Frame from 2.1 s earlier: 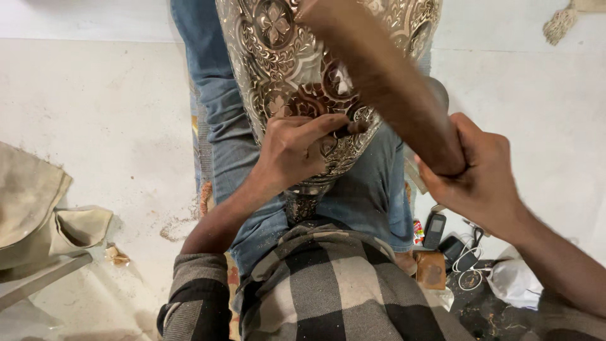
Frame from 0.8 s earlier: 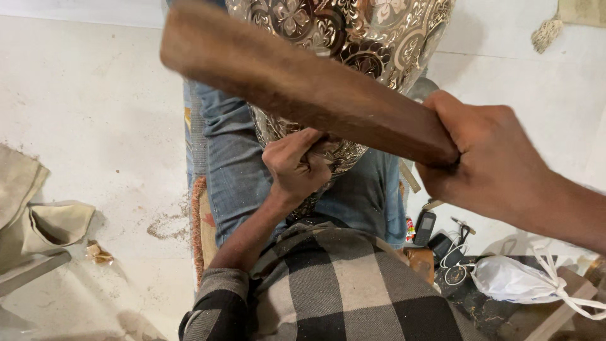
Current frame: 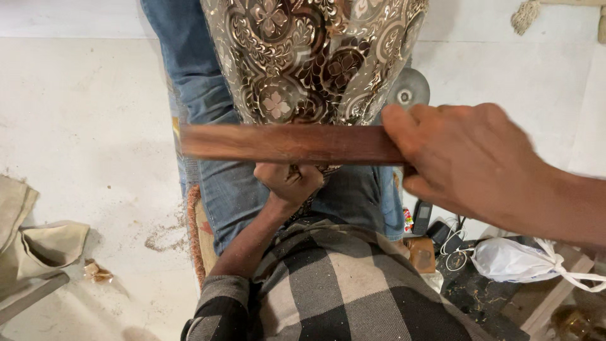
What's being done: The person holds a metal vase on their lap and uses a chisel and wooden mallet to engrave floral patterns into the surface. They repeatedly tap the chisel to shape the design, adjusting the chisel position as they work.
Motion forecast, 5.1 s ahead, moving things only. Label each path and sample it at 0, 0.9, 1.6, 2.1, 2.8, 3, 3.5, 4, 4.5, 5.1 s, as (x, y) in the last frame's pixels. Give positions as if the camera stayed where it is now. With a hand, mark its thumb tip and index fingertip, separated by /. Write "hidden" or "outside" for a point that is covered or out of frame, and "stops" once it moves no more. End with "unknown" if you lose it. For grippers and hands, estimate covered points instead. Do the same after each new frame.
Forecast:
wooden mallet stick: (298, 144) (293, 115) (393, 134) (466, 92) (411, 86) (331, 101) (335, 109) (337, 114) (345, 106) (353, 98)
small metal chisel: hidden (276, 146) (194, 124) (314, 109) (332, 128) (331, 130) hidden hidden hidden (338, 130)
engraved metal vase: (312, 62) (314, 58) (312, 80) stops
left hand: (299, 155)/(304, 151) (276, 140)/(273, 134) (218, 129)/(201, 114) (322, 130)/(316, 103) (310, 135)/(324, 117) (311, 136)/(322, 120) (310, 138)/(324, 122) (311, 141)/(329, 117) (312, 140)/(335, 113) (310, 142)/(333, 118)
right hand: (418, 164)/(416, 134) (420, 161)/(416, 129) (434, 170)/(438, 157) (401, 165)/(415, 152) (396, 150)/(418, 131) (417, 165)/(423, 127) (434, 158)/(435, 123) (429, 155)/(439, 121) (439, 156)/(445, 125) (422, 148)/(433, 120)

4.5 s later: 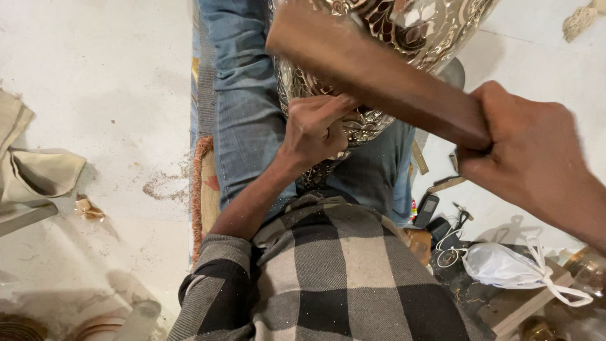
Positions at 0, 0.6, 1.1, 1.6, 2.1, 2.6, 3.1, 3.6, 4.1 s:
wooden mallet stick: (379, 81) (390, 73) (388, 69) (393, 51) (376, 72) (435, 56) (369, 95) (364, 89) (364, 86)
small metal chisel: hidden (367, 104) (369, 98) (371, 94) (360, 104) (355, 96) hidden hidden hidden
left hand: (335, 111)/(368, 85) (334, 113)/(365, 91) (334, 105)/(360, 81) (336, 107)/(363, 83) (337, 104)/(363, 85) (328, 100)/(350, 79) (339, 106)/(354, 94) (333, 112)/(351, 99) (336, 107)/(353, 100)
right hand: (465, 149)/(480, 118) (451, 138)/(470, 110) (475, 137)/(490, 106) (441, 131)/(451, 92) (465, 136)/(474, 99) (428, 143)/(445, 120) (462, 155)/(468, 113) (458, 150)/(471, 116) (463, 149)/(476, 114)

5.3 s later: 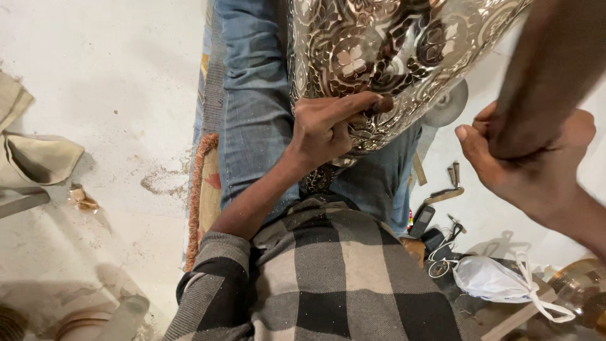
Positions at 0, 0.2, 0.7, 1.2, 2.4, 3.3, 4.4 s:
wooden mallet stick: (549, 66) (389, 75) (418, 67) (422, 63) (391, 83) (398, 96) (410, 92)
small metal chisel: (377, 107) (363, 99) (376, 103) (363, 92) (368, 111) (371, 114) (379, 112)
left hand: (345, 108)/(372, 93) (336, 105)/(363, 76) (338, 107)/(371, 91) (342, 104)/(366, 79) (337, 113)/(376, 92) (345, 113)/(383, 94) (348, 112)/(385, 94)
right hand: (460, 130)/(483, 122) (461, 162)/(470, 137) (435, 152)/(454, 128) (432, 141)/(455, 128) (455, 156)/(471, 128) (458, 160)/(477, 141) (459, 157)/(476, 140)

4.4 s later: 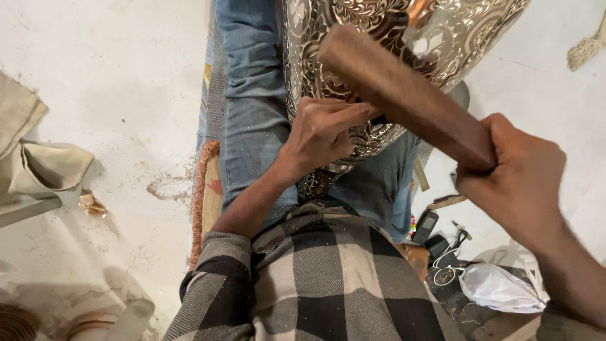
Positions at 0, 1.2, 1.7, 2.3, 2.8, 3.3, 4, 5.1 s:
wooden mallet stick: (409, 99) (414, 69) (438, 64) (440, 76) (402, 80) (455, 89) (458, 103) (553, 80)
small metal chisel: (378, 118) (379, 107) (380, 108) (378, 111) (376, 113) (383, 115) (387, 119) (388, 112)
left hand: (348, 119)/(383, 101) (347, 107)/(377, 89) (340, 111)/(375, 93) (340, 117)/(370, 101) (341, 116)/(377, 96) (346, 114)/(376, 109) (341, 123)/(376, 109) (343, 120)/(382, 98)
right hand: (460, 162)/(476, 145) (463, 144)/(470, 122) (465, 155)/(479, 130) (454, 162)/(470, 138) (457, 148)/(475, 130) (465, 160)/(479, 144) (459, 165)/(474, 148) (459, 135)/(474, 134)

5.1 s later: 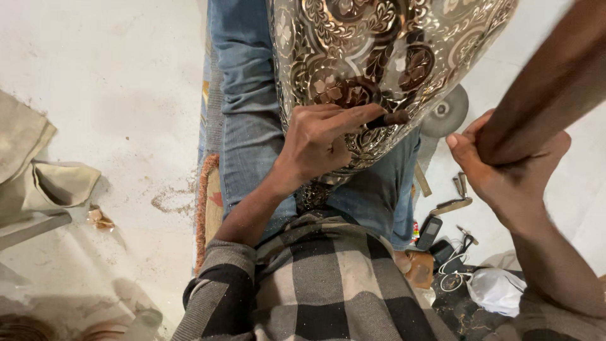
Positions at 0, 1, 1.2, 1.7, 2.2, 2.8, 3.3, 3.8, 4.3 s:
wooden mallet stick: (549, 83) (475, 110) (426, 96) (375, 97) (367, 94) (379, 80) (395, 78) (397, 82) (409, 85)
small metal chisel: (384, 120) (332, 104) (345, 117) (357, 123) (360, 124) (370, 117) (380, 118) stops
left hand: (340, 129)/(377, 106) (334, 123)/(333, 93) (335, 118)/(349, 100) (340, 122)/(359, 102) (340, 125)/(364, 103) (349, 122)/(369, 104) (354, 121)/(374, 105) (349, 122)/(376, 102) (347, 124)/(378, 108)
right hand: (456, 141)/(471, 139) (391, 183)/(406, 167) (400, 179)/(417, 171) (455, 179)/(477, 139) (457, 172)/(472, 132) (458, 162)/(478, 126) (468, 159)/(489, 127) (472, 157)/(491, 126) (468, 169)/(484, 135)

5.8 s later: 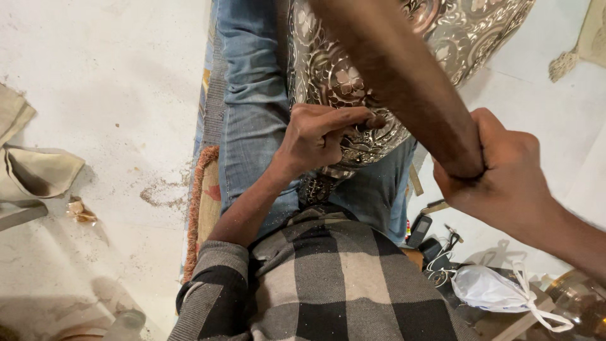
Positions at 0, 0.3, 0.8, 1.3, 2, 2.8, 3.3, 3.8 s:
wooden mallet stick: (402, 76) (372, 97) (374, 103) (391, 99) (401, 89) (499, 80) (501, 171) (532, 218)
small metal chisel: (369, 124) (358, 128) (363, 128) (369, 127) (378, 125) (354, 100) (404, 142) (419, 143)
engraved metal vase: (355, 68) (355, 68) (355, 68) (355, 68) (355, 68) (385, 58) (399, 57) (414, 50)
left hand: (341, 119)/(368, 110) (336, 125)/(362, 112) (335, 127)/(367, 110) (335, 122)/(372, 112) (337, 124)/(374, 113) (345, 114)/(361, 91) (375, 123)/(406, 130) (392, 118)/(416, 131)
right hand: (447, 172)/(460, 141) (446, 171)/(458, 140) (449, 170)/(459, 140) (451, 167)/(465, 144) (448, 166)/(465, 141) (409, 161)/(422, 157) (404, 196)/(411, 198) (437, 198)/(458, 198)

